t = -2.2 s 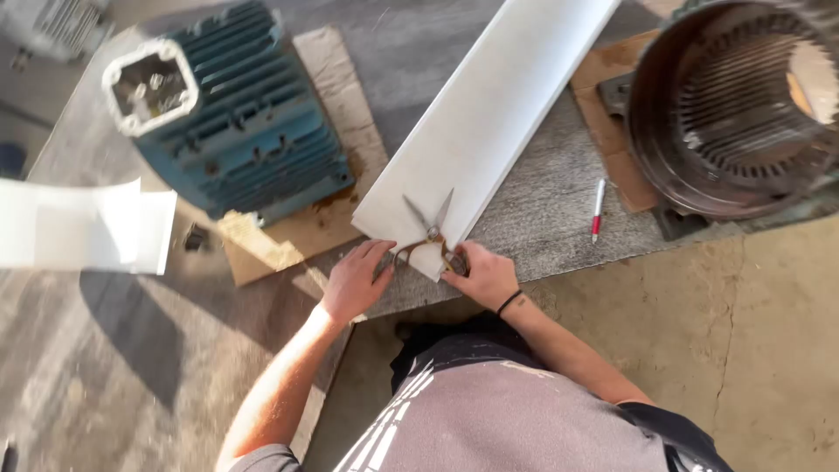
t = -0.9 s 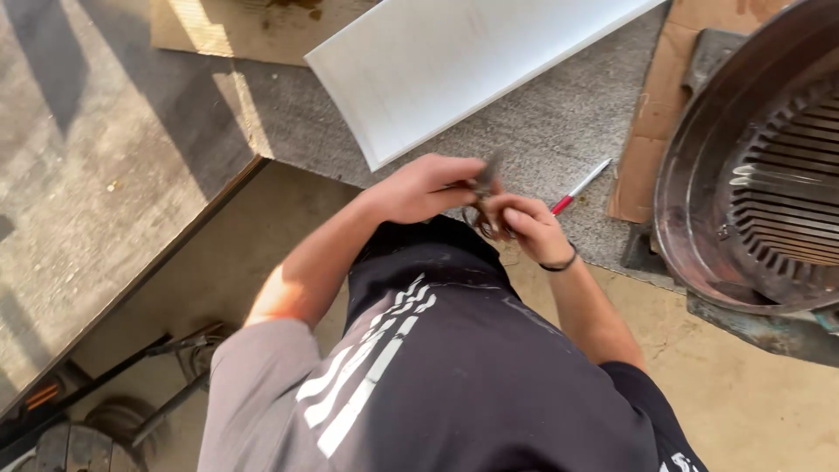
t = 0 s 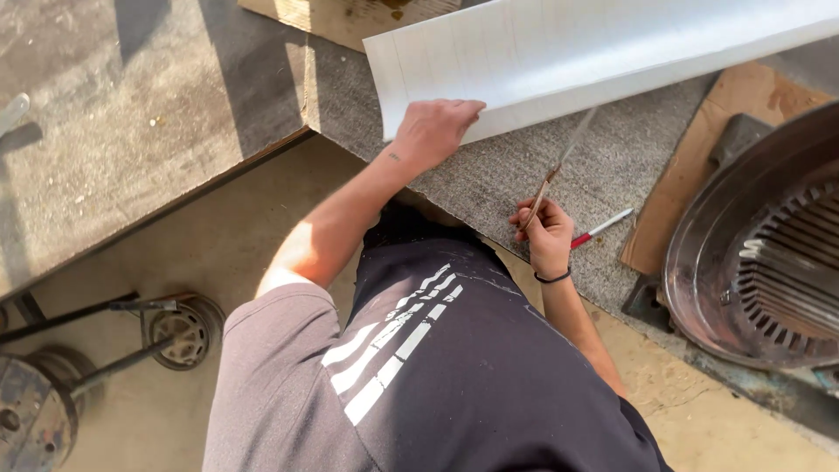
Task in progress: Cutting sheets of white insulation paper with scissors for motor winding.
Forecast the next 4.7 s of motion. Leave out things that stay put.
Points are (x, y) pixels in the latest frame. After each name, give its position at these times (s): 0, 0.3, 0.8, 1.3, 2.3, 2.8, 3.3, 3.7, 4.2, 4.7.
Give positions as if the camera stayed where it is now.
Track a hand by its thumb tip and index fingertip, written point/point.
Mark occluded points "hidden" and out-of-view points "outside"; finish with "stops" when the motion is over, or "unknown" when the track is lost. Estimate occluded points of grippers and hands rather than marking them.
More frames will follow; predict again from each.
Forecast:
metal scissors with brass handles: (551, 177) (558, 167) (496, 155) (221, 152) (247, 168) (249, 197) (240, 195) (239, 197) (250, 199) (259, 202)
long white insulation paper sheet: (590, 55) (478, 56) (177, 175) (59, 183) (73, 179) (98, 183) (63, 183) (67, 186) (88, 179) (82, 179)
left hand: (474, 116)/(479, 104) (274, 111)/(283, 101) (51, 250)/(50, 248) (20, 274)/outside (181, 182)/(223, 174) (215, 178)/(233, 185) (191, 174)/(217, 176) (199, 179)/(226, 182) (216, 181)/(245, 183) (205, 180)/(234, 185)
right hand: (524, 211)/(523, 205) (535, 195)/(530, 192) (473, 184)/(514, 140) (219, 199)/(222, 196) (251, 203)/(265, 205) (247, 233)/(259, 225) (227, 234)/(249, 225) (224, 233)/(246, 226) (232, 234)/(260, 232) (241, 237)/(266, 233)

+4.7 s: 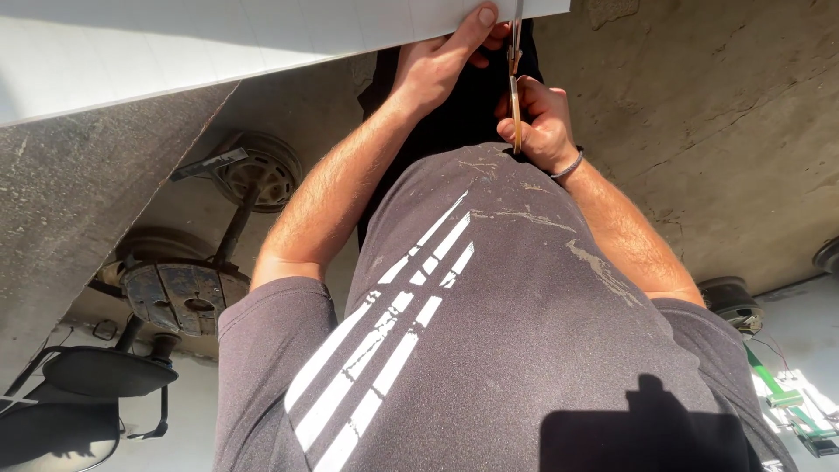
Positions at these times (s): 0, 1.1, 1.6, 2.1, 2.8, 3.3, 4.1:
metal scissors with brass handles: (514, 59) (515, 63) (515, 50) (519, 50) (523, 71) (531, 77) (557, 46)
long white insulation paper sheet: (236, 39) (236, 50) (231, 30) (222, 5) outside outside outside
left hand: (486, 18)/(499, 29) (487, 18)/(502, 33) (493, 15)/(504, 28) (498, 23)/(503, 40) (503, 47)/(508, 59) (503, 58)/(511, 79) (471, 80)/(481, 117)
right hand: (498, 126)/(507, 114) (495, 123)/(506, 118) (499, 120)/(509, 121) (500, 108)/(510, 108) (505, 100)/(505, 88) (511, 89)/(510, 84) (546, 79)/(532, 95)

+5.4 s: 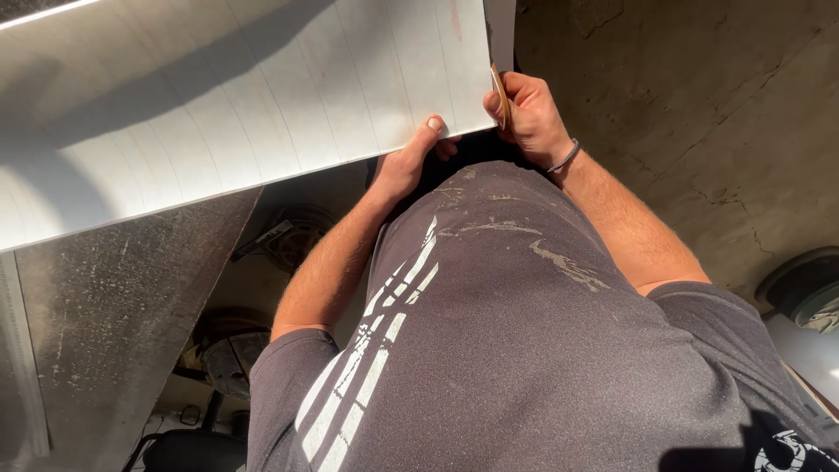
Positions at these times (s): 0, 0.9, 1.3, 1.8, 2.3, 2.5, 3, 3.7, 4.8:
metal scissors with brass handles: (494, 71) (466, 43) (454, 33) outside outside outside (508, 27) (442, 130) (438, 133)
long white insulation paper sheet: (236, 102) (182, 132) (164, 130) (172, 132) (194, 158) (202, 166) (212, 107) (206, 127) (224, 135)
left hand: (431, 122)/(456, 144) outside outside outside outside (477, 70)/(482, 36) (389, 156)/(422, 163) (412, 109)/(423, 117) (419, 111)/(423, 95)
right hand: (489, 96)/(496, 112) (471, 110)/(467, 105) (457, 101)/(468, 96) (423, 12)/outside (451, 39)/(440, 27) (488, 70)/(496, 86) (481, 93)/(482, 87) (444, 181)/(436, 151) (437, 178)/(441, 169)

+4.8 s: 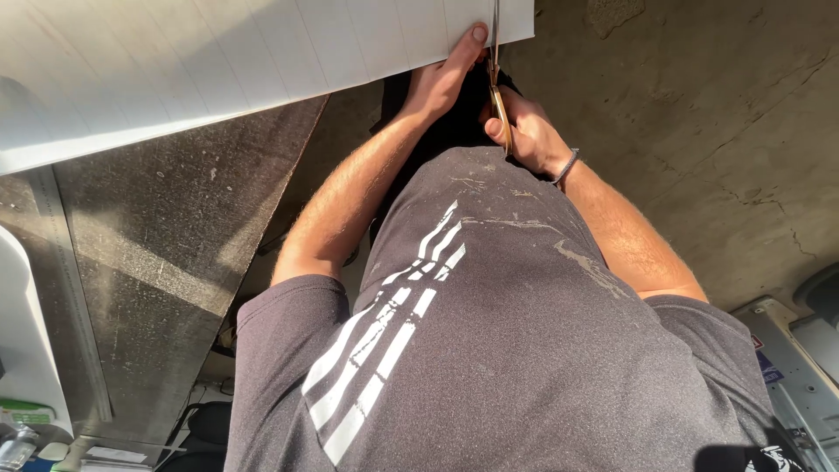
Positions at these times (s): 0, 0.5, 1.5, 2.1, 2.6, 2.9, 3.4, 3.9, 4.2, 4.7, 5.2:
metal scissors with brass handles: (494, 72) (491, 74) (491, 72) (495, 76) (493, 76) (494, 73) (495, 65) (507, 80) (508, 80) (505, 87) (530, 66)
long white insulation paper sheet: (249, 55) (253, 59) (227, 39) (231, 49) (225, 71) (228, 69) (223, 67) (232, 52) (231, 51) (229, 46) (245, 23)
left hand: (479, 39)/(475, 31) (474, 44)/(482, 44) (478, 31)/(482, 47) (484, 35)/(488, 53) (476, 37)/(483, 49) (476, 34)/(486, 45) (471, 30)/(486, 47) (467, 64)/(477, 70) (467, 63)/(475, 74) (465, 63)/(474, 78) (486, 88)/(490, 115)
right hand: (489, 124)/(489, 118) (487, 128)/(488, 126) (483, 127)/(492, 125) (486, 128)/(494, 131) (483, 132)/(491, 130) (485, 130)/(494, 128) (484, 123)/(494, 124) (499, 114)/(492, 106) (497, 113)/(493, 108) (489, 114)/(492, 108) (516, 85)/(507, 102)

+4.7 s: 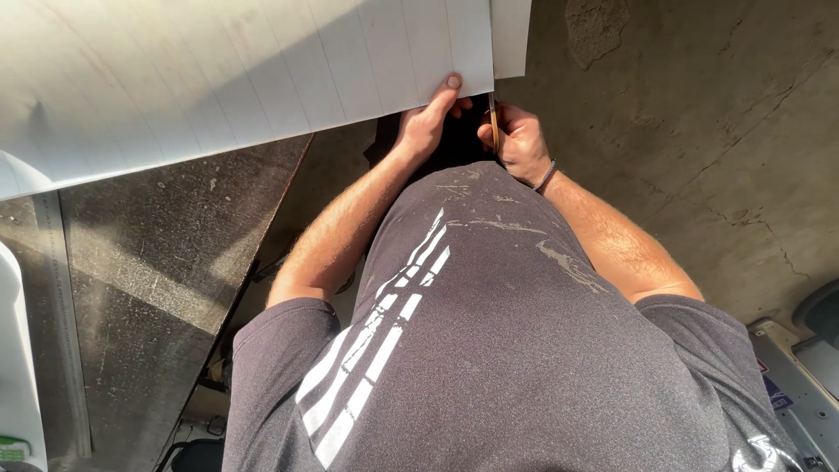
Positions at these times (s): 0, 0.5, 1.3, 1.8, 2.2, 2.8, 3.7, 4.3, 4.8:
metal scissors with brass handles: (493, 105) (514, 84) (511, 80) (512, 82) (515, 69) (515, 68) (479, 59) outside outside
long white insulation paper sheet: (236, 72) (252, 50) (247, 40) (279, 43) (282, 44) (262, 42) (135, 55) (81, 10) (136, 14)
left hand: (454, 83)/(463, 97) (475, 104)/(479, 130) (472, 109)/(475, 131) (473, 108)/(474, 130) (463, 123)/(468, 152) (465, 122)/(471, 147) outside outside outside
right hand: (479, 129)/(481, 125) (502, 100)/(495, 118) (490, 112)/(497, 131) (485, 113)/(497, 132) (501, 102)/(506, 118) (500, 98)/(512, 122) (468, 130)/(471, 120) (458, 11)/(474, 19) outside

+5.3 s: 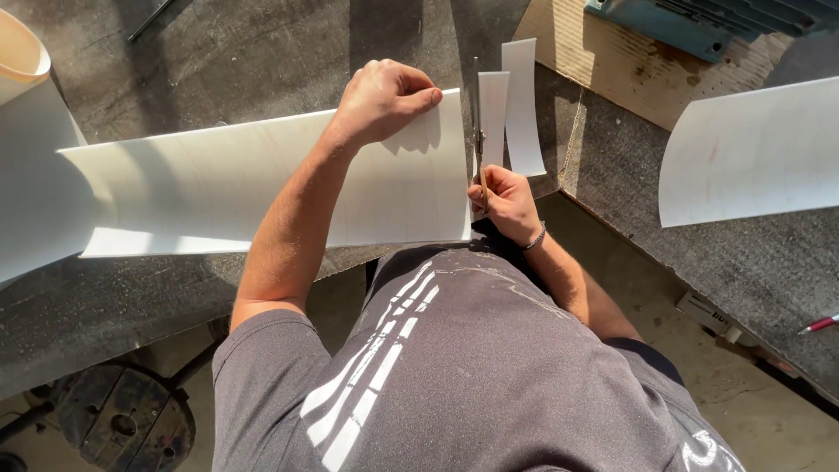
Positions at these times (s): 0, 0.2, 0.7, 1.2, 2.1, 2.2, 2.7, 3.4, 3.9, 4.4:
metal scissors with brass handles: (478, 139) (496, 130) (512, 200) (541, 303) (712, 441) (744, 438) outside outside outside outside
long white insulation paper sheet: (269, 181) (258, 174) (229, 152) (229, 152) hidden hidden hidden hidden hidden hidden
narrow white paper strip: (522, 108) (522, 108) (522, 108) (522, 108) (758, 469) (792, 461) outside outside outside outside
narrow white paper strip: (493, 128) (493, 128) (493, 128) (501, 32) (768, 429) (792, 429) outside outside outside outside
left hand: (434, 96)/(430, 102) (430, 115)/(430, 118) (474, 121)/(508, 69) (499, 40)/outside (692, 376)/(757, 352) (713, 376)/(781, 355) outside outside outside outside
right hand: (469, 191)/(474, 195) (476, 176)/(474, 177) (462, 223)/(474, 222) (498, 316)/(497, 323) (677, 405)/(676, 409) (715, 412)/(702, 411) outside/(837, 459) outside outside outside

